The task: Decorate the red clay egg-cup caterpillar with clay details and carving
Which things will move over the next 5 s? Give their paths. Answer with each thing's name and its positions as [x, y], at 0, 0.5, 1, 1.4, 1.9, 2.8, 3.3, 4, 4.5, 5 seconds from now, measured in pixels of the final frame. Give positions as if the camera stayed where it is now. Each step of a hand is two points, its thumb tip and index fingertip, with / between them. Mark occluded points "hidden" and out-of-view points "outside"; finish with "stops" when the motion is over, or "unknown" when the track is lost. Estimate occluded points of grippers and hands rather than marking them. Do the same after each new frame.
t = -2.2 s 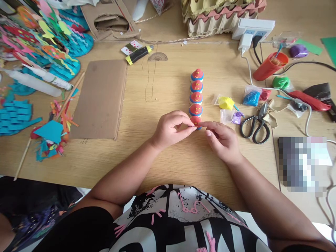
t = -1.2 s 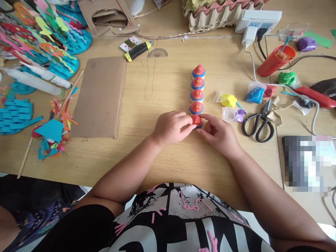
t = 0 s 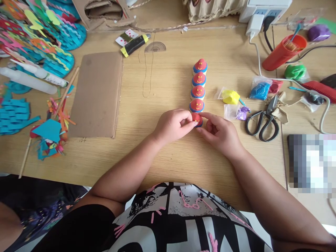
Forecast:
thin blue plastic sculpting tool: [242, 102] [242, 102] [242, 102] [242, 102] [243, 103] [236, 105] [228, 106] [218, 110] [218, 111] [222, 111]
left hand: [195, 122]/[187, 126] [194, 124]/[187, 125] [194, 121]/[189, 120] [195, 116]/[189, 116] [189, 106]/[185, 109] [194, 126]/[195, 112] [195, 123]/[195, 108] [201, 123]/[195, 106] [202, 120]/[195, 104] [202, 120]/[196, 103]
right hand: [197, 129]/[196, 115] [198, 129]/[196, 115] [202, 125]/[197, 115] [204, 121]/[201, 114] [250, 106]/[250, 107] [226, 114]/[230, 116] [217, 108]/[222, 109] [211, 111]/[216, 112] [211, 111]/[215, 111] [212, 112]/[219, 112]

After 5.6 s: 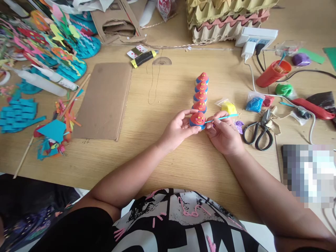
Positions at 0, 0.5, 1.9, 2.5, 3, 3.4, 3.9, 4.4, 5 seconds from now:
right hand: [214, 119]/[216, 120] [207, 123]/[210, 123] [211, 119]/[212, 122] stops

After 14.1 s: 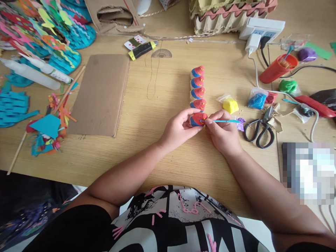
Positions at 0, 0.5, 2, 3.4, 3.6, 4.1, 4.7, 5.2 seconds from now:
thin blue plastic sculpting tool: [220, 121] [221, 120] [220, 121] [221, 121] [226, 119] [227, 119] [224, 118] [226, 115]
right hand: [206, 120]/[210, 123] [207, 119]/[211, 122] [205, 120]/[210, 122] [207, 119]/[212, 122] [212, 115]/[218, 120] [213, 116]/[218, 121] [211, 117]/[216, 121] [219, 113]/[222, 120]

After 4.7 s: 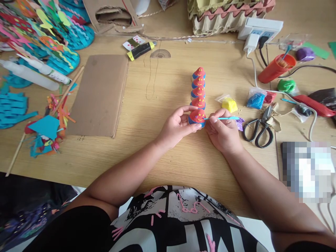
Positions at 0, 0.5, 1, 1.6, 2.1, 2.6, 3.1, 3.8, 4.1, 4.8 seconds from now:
thin blue plastic sculpting tool: [223, 118] [225, 115] [226, 115] [228, 114] [222, 127] [243, 119] [224, 131] [222, 130] [226, 132] [222, 136]
left hand: [203, 126]/[197, 110] [203, 128]/[199, 111] [193, 129]/[196, 116] [197, 129]/[198, 115] [203, 127]/[203, 122] [197, 123]/[199, 122] [200, 126]/[202, 124] [199, 123]/[200, 121] [200, 125]/[202, 122] [202, 126]/[201, 127]
right hand: [210, 117]/[215, 121] [218, 113]/[221, 120] [218, 113]/[221, 118] [229, 109]/[223, 115] [211, 129]/[210, 133] [224, 111]/[213, 115] [204, 127]/[203, 129] [208, 121]/[206, 129] [209, 121]/[208, 131] [200, 129]/[204, 133]

